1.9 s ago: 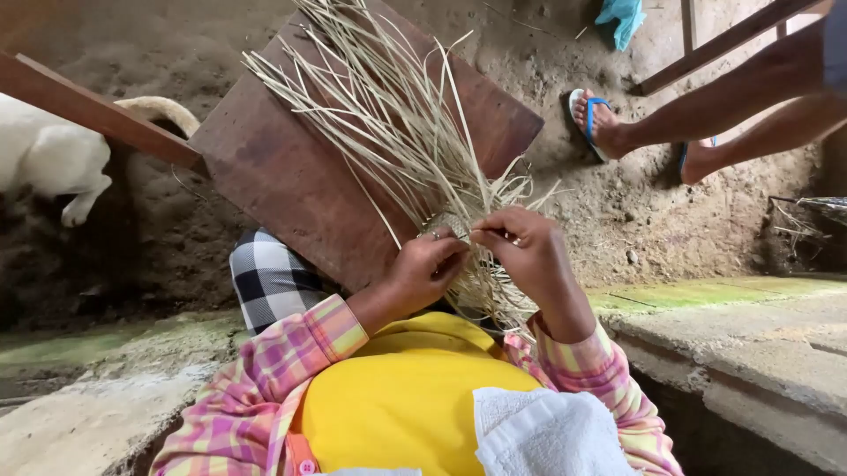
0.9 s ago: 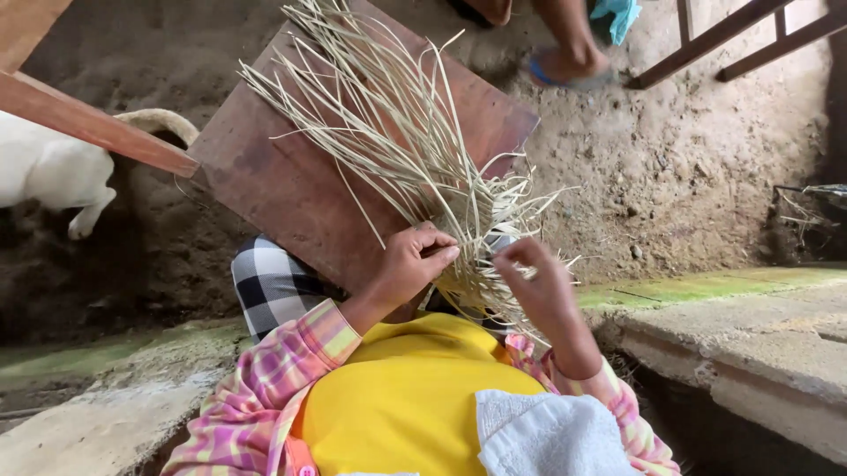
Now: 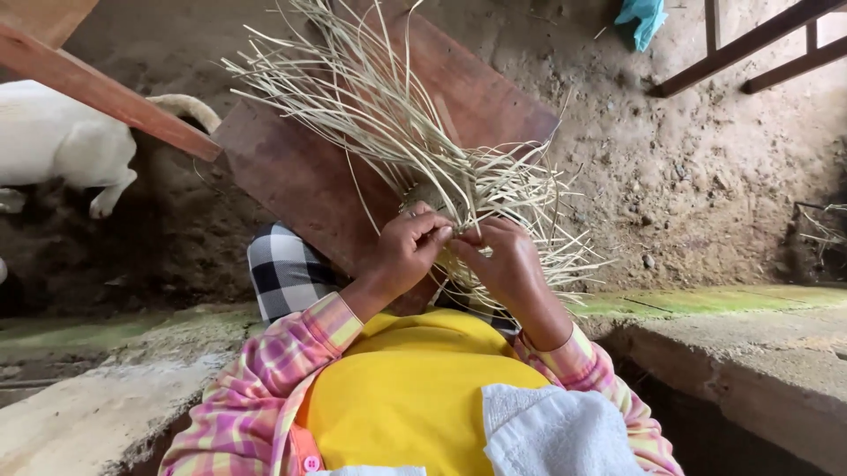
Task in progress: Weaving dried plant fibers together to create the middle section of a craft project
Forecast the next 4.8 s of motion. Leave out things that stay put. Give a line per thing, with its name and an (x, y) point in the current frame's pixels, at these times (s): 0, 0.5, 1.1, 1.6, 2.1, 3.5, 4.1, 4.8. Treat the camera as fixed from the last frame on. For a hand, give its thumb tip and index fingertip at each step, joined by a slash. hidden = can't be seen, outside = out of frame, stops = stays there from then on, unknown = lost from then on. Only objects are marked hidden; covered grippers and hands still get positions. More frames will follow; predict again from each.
left hand: (449, 225)/(455, 225) (455, 239)/(456, 237) (454, 220)/(462, 223) (455, 230)/(453, 226) (453, 225)/(453, 226) (463, 234)/(461, 233) (466, 227)/(462, 226) (467, 225)/(465, 230)
right hand: (450, 246)/(461, 245) (463, 229)/(463, 232) (449, 215)/(456, 205) (473, 231)/(485, 230) (492, 262)/(498, 258) (469, 217)/(481, 218) (490, 238)/(505, 231) (470, 252)/(473, 247)

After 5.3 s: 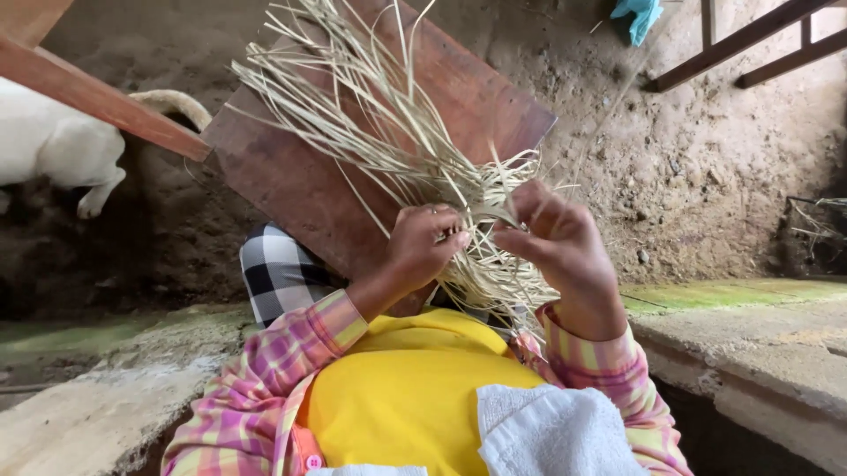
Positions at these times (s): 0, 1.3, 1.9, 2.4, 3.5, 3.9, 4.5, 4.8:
left hand: (467, 235)/(455, 241) (467, 222)/(471, 222) (468, 242)/(471, 245) (464, 243)/(467, 236) (465, 229)/(458, 235) (462, 234)/(466, 230) (453, 222)/(464, 221) (450, 225)/(455, 220)
right hand: (485, 248)/(523, 252) (475, 252)/(482, 248) (467, 225)/(471, 219) (458, 218)/(485, 221) (467, 265)/(471, 253) (483, 264)/(502, 245) (498, 237)/(480, 200) (470, 212)/(456, 178)

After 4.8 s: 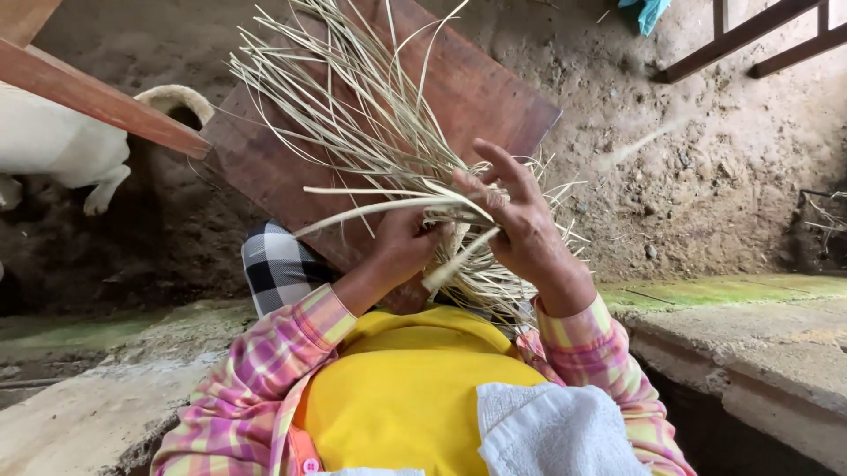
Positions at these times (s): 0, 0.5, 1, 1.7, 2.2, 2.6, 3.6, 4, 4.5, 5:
left hand: (451, 222)/(456, 217) (457, 221)/(456, 220) (455, 222)/(459, 217) (457, 220)/(446, 231) (439, 160)/(435, 177) (299, 80)/(303, 92) (435, 213)/(440, 208) (434, 211)/(439, 209) (440, 220)/(434, 215) (436, 219)/(432, 218)
right hand: (471, 210)/(456, 174) (448, 215)/(454, 202) (468, 217)/(475, 214) (801, 250)/(820, 221) (457, 257)/(463, 263) (446, 251)/(463, 266) (465, 203)/(456, 160) (463, 215)/(457, 159) (465, 215)/(446, 146) (463, 214)/(442, 154)

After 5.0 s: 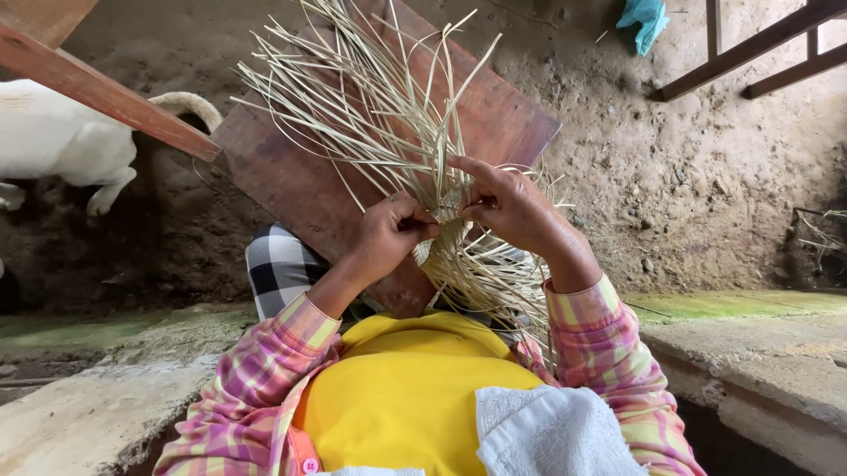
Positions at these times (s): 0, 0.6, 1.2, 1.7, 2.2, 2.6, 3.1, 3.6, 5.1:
left hand: (439, 224)/(435, 223) (416, 226)/(432, 225) (447, 228)/(445, 224) (445, 228)/(452, 218) (445, 236)/(450, 225) (435, 228)/(440, 217) (439, 230)/(440, 229) (438, 221)/(435, 219) (457, 220)/(444, 227)
right hand: (466, 220)/(447, 161) (467, 220)/(449, 174) (437, 239)/(436, 228) (439, 211)/(444, 187) (442, 233)/(450, 219) (458, 256)/(465, 250) (462, 297)/(457, 295) (443, 234)/(443, 221) (439, 276)/(448, 277)

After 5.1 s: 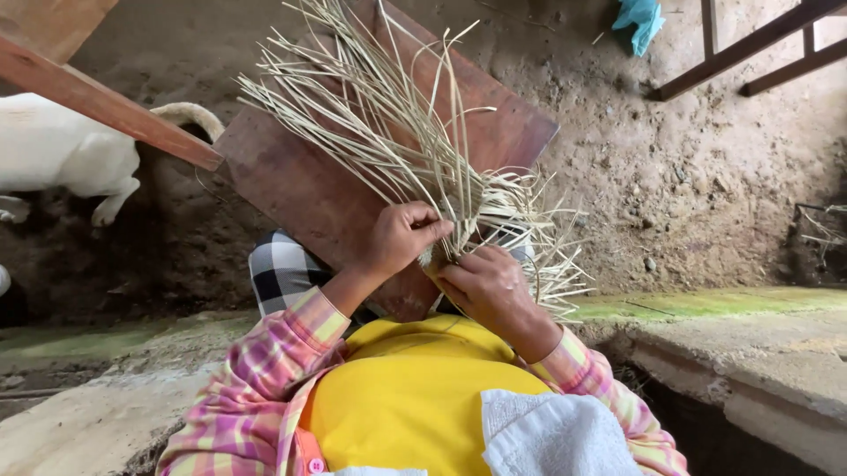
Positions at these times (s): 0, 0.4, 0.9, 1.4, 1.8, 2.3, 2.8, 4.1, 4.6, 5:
left hand: (456, 224)/(443, 232) (457, 227)/(449, 233) (464, 228)/(457, 222) (462, 229)/(457, 228) (454, 233)/(450, 237) (472, 250)/(462, 234) (460, 233)/(458, 226) (464, 242)/(462, 230) (462, 246)/(461, 235) (466, 246)/(466, 243)
right hand: (440, 280)/(449, 281) (525, 302)/(525, 296) (463, 259)/(468, 251) (468, 247)/(477, 237) (469, 249)/(473, 244) (456, 232)/(459, 222) (455, 224)/(455, 216) (451, 225)/(451, 214) (449, 223)/(451, 213) (448, 214)/(450, 208)

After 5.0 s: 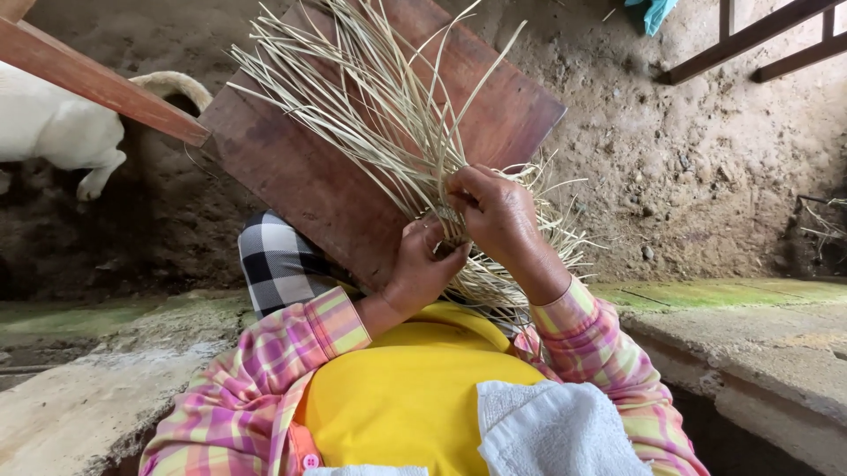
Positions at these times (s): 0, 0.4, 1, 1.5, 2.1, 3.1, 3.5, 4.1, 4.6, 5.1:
left hand: (465, 233)/(465, 229) (459, 227)/(457, 222) (456, 224)/(454, 224) (471, 230)/(471, 226) (462, 221)/(455, 212) (472, 230)/(468, 218) (472, 222)/(465, 219) (435, 216)/(425, 240) (432, 241)/(441, 240) (350, 183)/(342, 178)
right hand: (447, 198)/(449, 192) (464, 185)/(478, 178) (466, 256)/(468, 246) (476, 224)/(475, 212) (468, 249)/(471, 242) (474, 233)/(471, 222) (460, 222)/(470, 225) (478, 229)/(473, 216) (466, 233)/(470, 226) (467, 231)/(471, 232)

